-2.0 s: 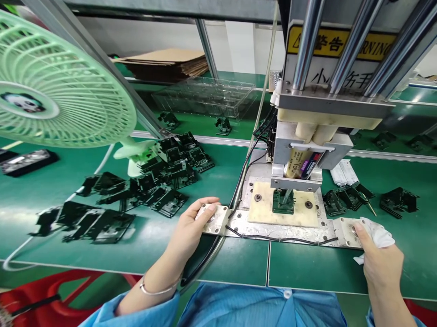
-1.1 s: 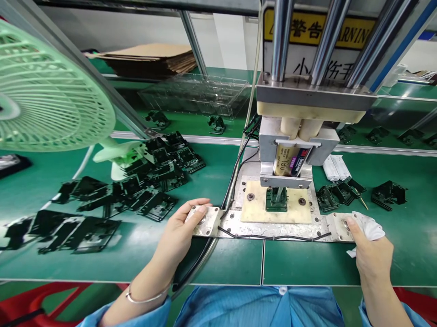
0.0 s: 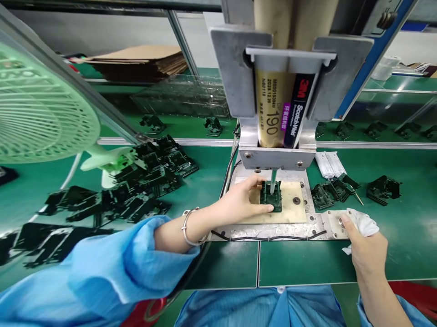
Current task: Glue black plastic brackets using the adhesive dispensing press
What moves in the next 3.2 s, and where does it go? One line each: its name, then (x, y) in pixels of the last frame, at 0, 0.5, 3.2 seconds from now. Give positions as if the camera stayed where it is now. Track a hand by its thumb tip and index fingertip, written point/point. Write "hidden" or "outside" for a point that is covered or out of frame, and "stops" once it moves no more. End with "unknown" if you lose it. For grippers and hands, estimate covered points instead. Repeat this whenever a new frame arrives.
white wiping cloth: (364, 225) hidden (367, 241)
black plastic bracket: (271, 196) (248, 313) hidden
left hand: (274, 209)/(271, 185) (275, 264)/(286, 296) (237, 194)/(242, 179)

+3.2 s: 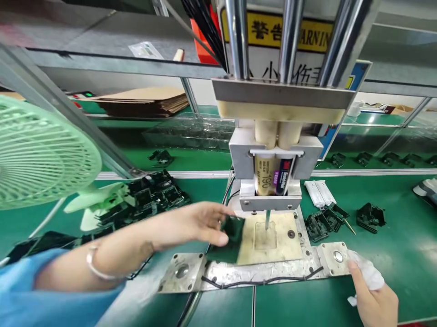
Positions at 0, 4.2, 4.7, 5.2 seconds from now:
white wiping cloth: (367, 275) (352, 245) (352, 246) (361, 257)
black plastic bracket: (231, 232) hidden (271, 226) (271, 226)
right hand: (349, 261)/(350, 268) (333, 237)/(334, 239) (334, 236)/(333, 238) (338, 245)/(341, 242)

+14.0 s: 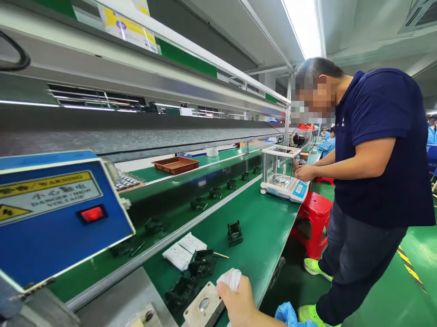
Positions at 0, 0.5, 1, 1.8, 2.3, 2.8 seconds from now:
white wiping cloth: (230, 279) (234, 281) (246, 282) (236, 314) hidden outside
right hand: (217, 284)/(218, 289) (221, 282)/(220, 289) (230, 286)/(235, 284) outside/(232, 318) unknown

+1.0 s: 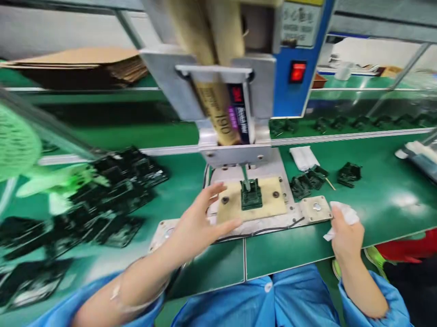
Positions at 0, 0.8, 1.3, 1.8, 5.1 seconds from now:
white wiping cloth: (345, 215) (348, 236) outside (318, 307) (343, 217)
black plastic bracket: (251, 195) outside outside (240, 307) hidden
left hand: (236, 217)/(220, 188) (233, 280)/(267, 310) outside outside/(234, 270) unknown
right hand: (332, 205)/(330, 206) (334, 235)/(335, 230) outside (299, 306)/(307, 296) (328, 209)/(327, 209)

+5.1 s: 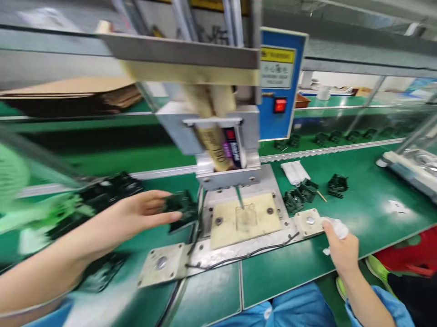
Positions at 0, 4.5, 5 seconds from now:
white wiping cloth: (337, 229) (320, 211) (321, 213)
right hand: (322, 223)/(321, 222) (301, 208)/(305, 212) (308, 207)/(307, 210)

